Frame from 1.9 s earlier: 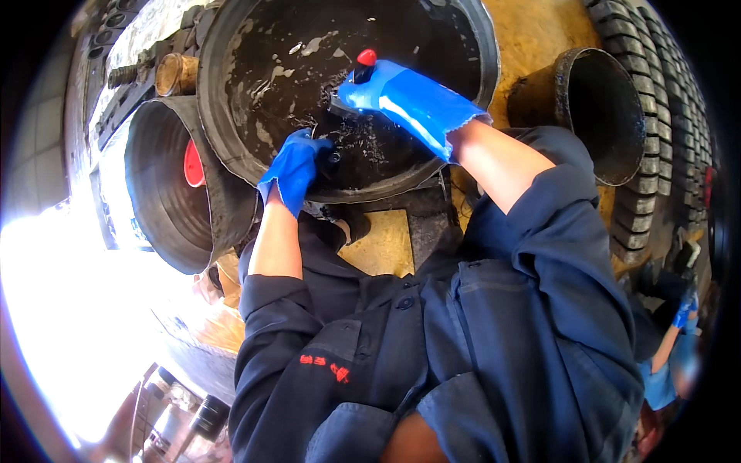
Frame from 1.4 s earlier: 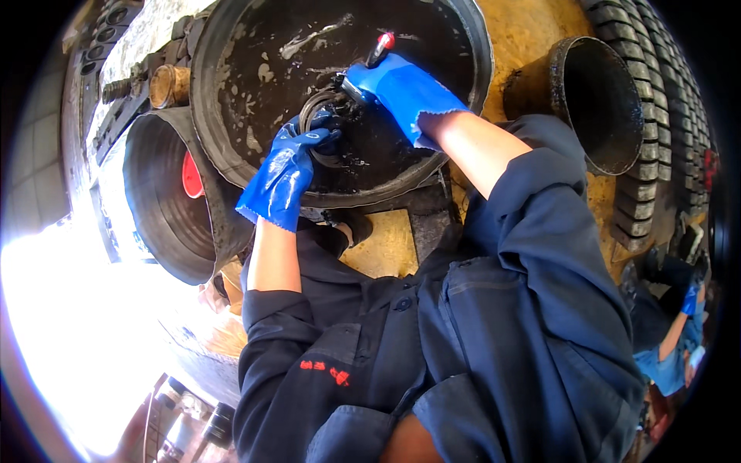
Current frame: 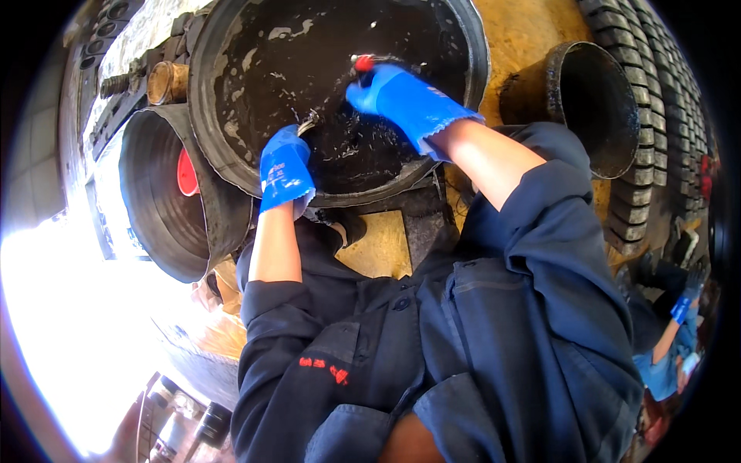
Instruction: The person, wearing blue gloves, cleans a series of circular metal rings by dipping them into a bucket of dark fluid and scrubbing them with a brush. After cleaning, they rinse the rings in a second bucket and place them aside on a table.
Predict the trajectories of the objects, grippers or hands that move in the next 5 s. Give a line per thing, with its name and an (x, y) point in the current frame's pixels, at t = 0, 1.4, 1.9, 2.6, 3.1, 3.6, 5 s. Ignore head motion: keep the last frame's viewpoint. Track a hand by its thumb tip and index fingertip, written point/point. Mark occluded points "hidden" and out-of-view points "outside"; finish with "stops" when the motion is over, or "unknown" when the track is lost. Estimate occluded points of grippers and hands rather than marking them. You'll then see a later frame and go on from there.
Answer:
brush with red-tipped black handle: (360, 76) (358, 71) (354, 77) (337, 90) (317, 94) (327, 70) (367, 74)
bunch of thin metal rings: (308, 125) (320, 89) (330, 89) (311, 126) (300, 132) (300, 125) (300, 131)
left hand: (296, 140)/(296, 126) (321, 112)/(312, 85) (262, 99)/(274, 95) (308, 150)/(318, 128) (314, 126)/(312, 106) (309, 124)/(306, 102) (299, 146)/(295, 135)
right hand: (355, 92)/(364, 94) (350, 58)/(329, 67) (340, 62)/(337, 69) (342, 106)/(358, 100) (300, 99)/(309, 102) (312, 78)/(318, 79) (359, 89)/(370, 88)

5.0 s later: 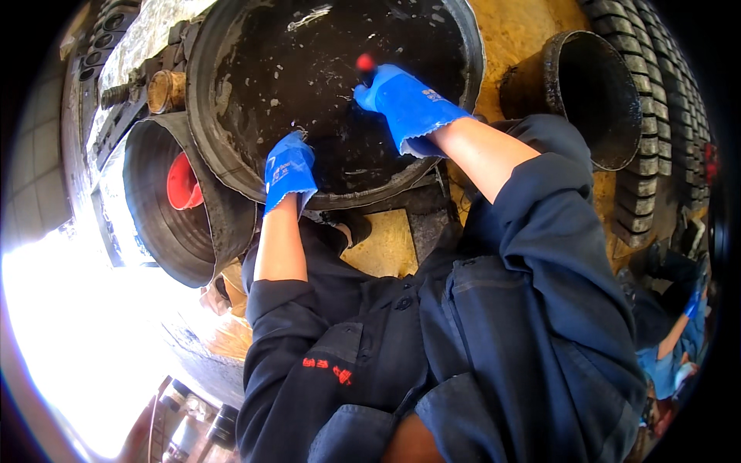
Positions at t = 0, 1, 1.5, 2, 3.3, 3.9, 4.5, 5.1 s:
brush with red-tipped black handle: (365, 75) (352, 69) (294, 90) (363, 64) (336, 64) (352, 81) (358, 59) (357, 61)
bunch of thin metal rings: (301, 134) (295, 112) (292, 135) (283, 108) (274, 111) (304, 147) (331, 148) (315, 105)
left hand: (301, 149)/(297, 139) (297, 128)/(283, 99) (298, 127)/(289, 103) (279, 122)/(263, 99) (250, 122)/(256, 105) (282, 119)/(287, 114) (319, 134)/(329, 122) (326, 124)/(331, 109)
right hand: (357, 90)/(368, 88) (341, 66)/(350, 76) (280, 92)/(290, 93) (347, 66)/(357, 75) (319, 56)/(320, 67) (337, 81)/(352, 88) (349, 55)/(360, 64) (347, 59)/(359, 67)

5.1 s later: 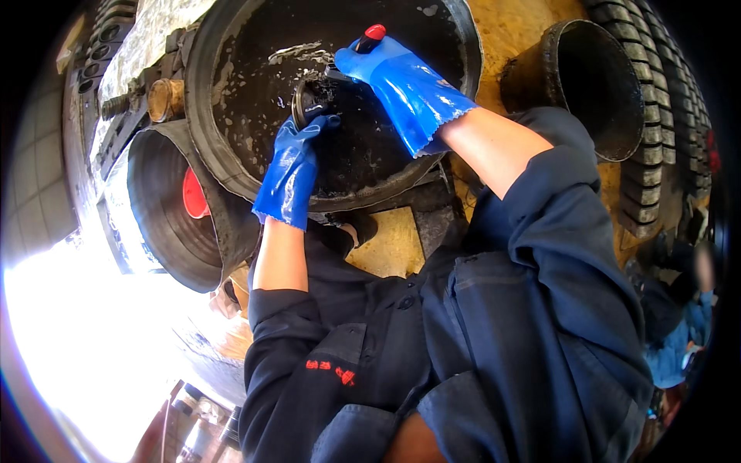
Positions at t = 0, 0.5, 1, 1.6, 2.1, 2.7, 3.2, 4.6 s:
brush with red-tipped black handle: (353, 60) (366, 68) (327, 45) (349, 63) (321, 82) (316, 46) (320, 101) (377, 140)
bunch of thin metal rings: (313, 106) (305, 108) (298, 110) (295, 113) (277, 114) (287, 111) (244, 123) (331, 165)
left hand: (325, 125)/(330, 110) (317, 145)/(303, 137) (296, 136)/(298, 119) (295, 126)/(287, 103) (278, 122)/(274, 106) (278, 128)/(277, 111) (240, 128)/(237, 110) (312, 151)/(324, 135)
right hand: (342, 59)/(356, 66) (349, 82)/(361, 79) (312, 49)/(317, 58) (340, 55)/(353, 66) (309, 84)/(319, 92) (317, 51)/(329, 56) (326, 95)/(335, 101) (374, 145)/(381, 133)

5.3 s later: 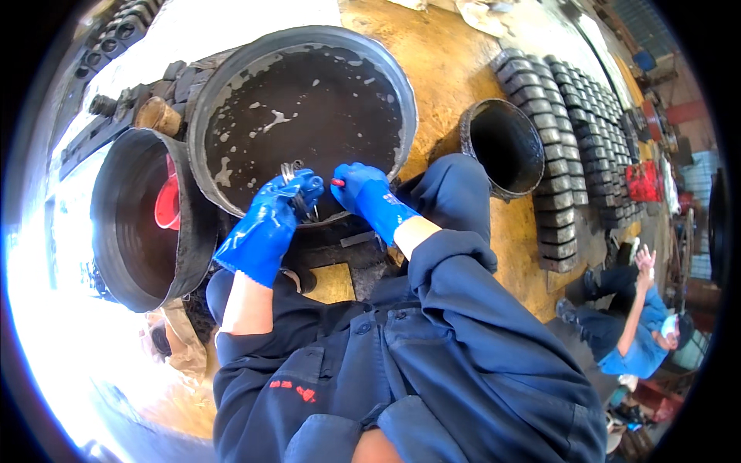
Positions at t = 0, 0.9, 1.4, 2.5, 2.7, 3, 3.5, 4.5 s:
brush with red-tipped black handle: (338, 184) (347, 179) (342, 177) (368, 164) (369, 171) (374, 174) (365, 176) (354, 169)
bunch of thin metal rings: (299, 192) (294, 184) (142, 190) (170, 346) hidden hidden hidden hidden
left hand: (295, 174)/(303, 167) (303, 173)/(312, 172) (130, 216)/(134, 205) (157, 359)/(161, 351) (78, 327)/(77, 310) (120, 253)/(121, 245) (177, 253)/(174, 250) (173, 178)/(171, 175)
right hand: (336, 186)/(342, 180) (339, 184)/(345, 179) (335, 180)/(343, 175) (353, 174)/(359, 174) (357, 182)/(359, 180) (359, 183)/(361, 178) (351, 185)/(353, 179) (339, 175)/(347, 169)

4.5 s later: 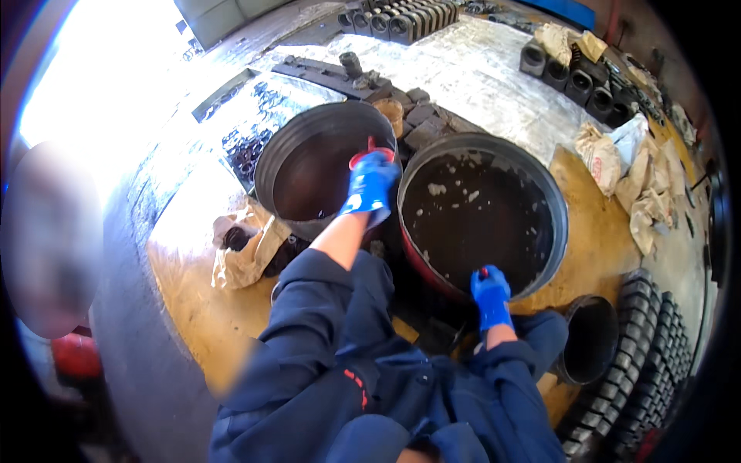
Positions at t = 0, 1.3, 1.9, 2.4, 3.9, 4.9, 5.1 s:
left hand: (383, 170)/(381, 166) (461, 275)/(456, 267) stops

